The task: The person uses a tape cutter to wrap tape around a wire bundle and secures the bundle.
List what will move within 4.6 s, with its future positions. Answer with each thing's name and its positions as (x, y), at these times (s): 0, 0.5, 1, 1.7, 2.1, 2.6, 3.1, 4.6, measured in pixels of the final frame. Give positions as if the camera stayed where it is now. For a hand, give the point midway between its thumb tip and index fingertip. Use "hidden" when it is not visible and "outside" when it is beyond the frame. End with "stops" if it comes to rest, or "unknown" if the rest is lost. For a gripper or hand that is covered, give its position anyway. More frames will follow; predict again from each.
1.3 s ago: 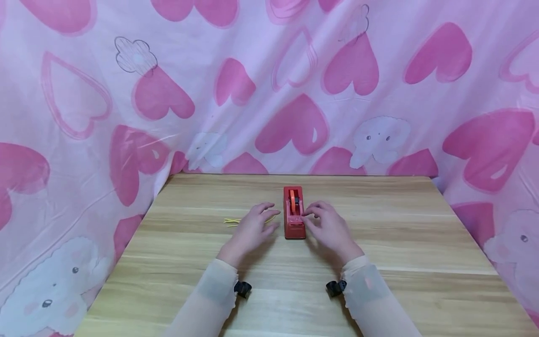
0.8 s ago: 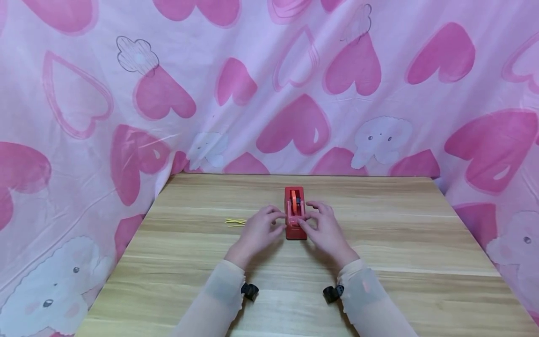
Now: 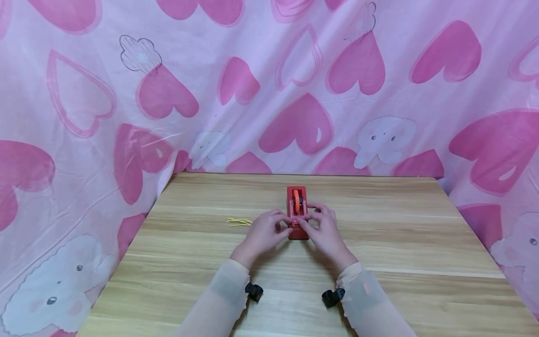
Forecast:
strip of clear tape: hidden hidden hidden (296, 220) (297, 223) (298, 226) (300, 230) (300, 232)
left hand: (294, 228) (294, 229) (294, 229) (294, 228) (294, 229) (294, 229) (294, 229) (279, 225)
right hand: (299, 222) (299, 223) (299, 222) (299, 223) (300, 229) (301, 234) (302, 238) (301, 242)

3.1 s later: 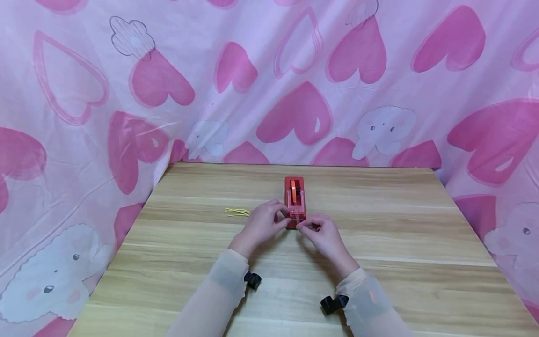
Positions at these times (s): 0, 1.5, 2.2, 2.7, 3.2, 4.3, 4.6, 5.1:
left hand: (291, 219) (277, 215) (255, 212) (246, 214) (246, 216) (245, 219) (245, 221) (243, 223)

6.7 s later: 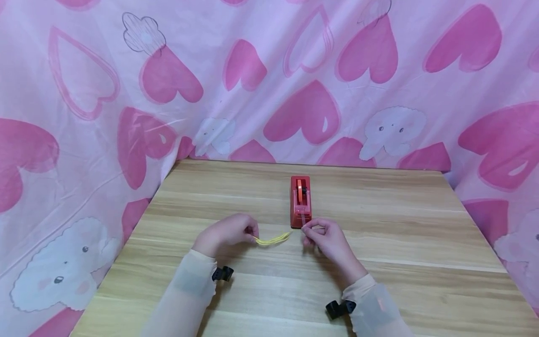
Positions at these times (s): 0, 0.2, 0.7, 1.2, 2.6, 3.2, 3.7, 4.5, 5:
yellow wire bundle: (265, 242) (271, 244) (289, 239) (301, 231) (307, 226) stops
strip of clear tape: (303, 221) (303, 221) (303, 221) (303, 222) (302, 227) (302, 232) stops
left hand: (257, 242) (262, 243) (282, 236) (294, 229) (297, 227) stops
right hand: (305, 231) (304, 231) (304, 229) (304, 230) (303, 238) (301, 251) (305, 239) (307, 228) (305, 233)

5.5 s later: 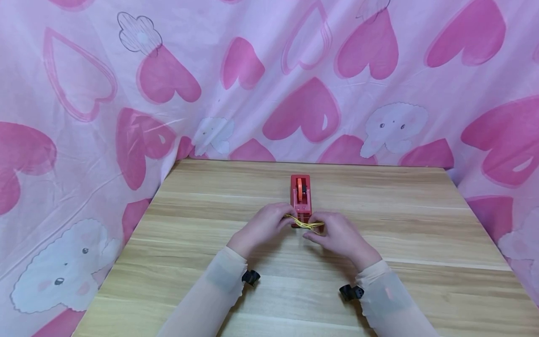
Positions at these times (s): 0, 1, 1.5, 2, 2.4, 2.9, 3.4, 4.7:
right hand: (307, 235) (304, 223) (306, 226) (306, 227) (305, 227) (304, 228) (305, 228) (307, 232)

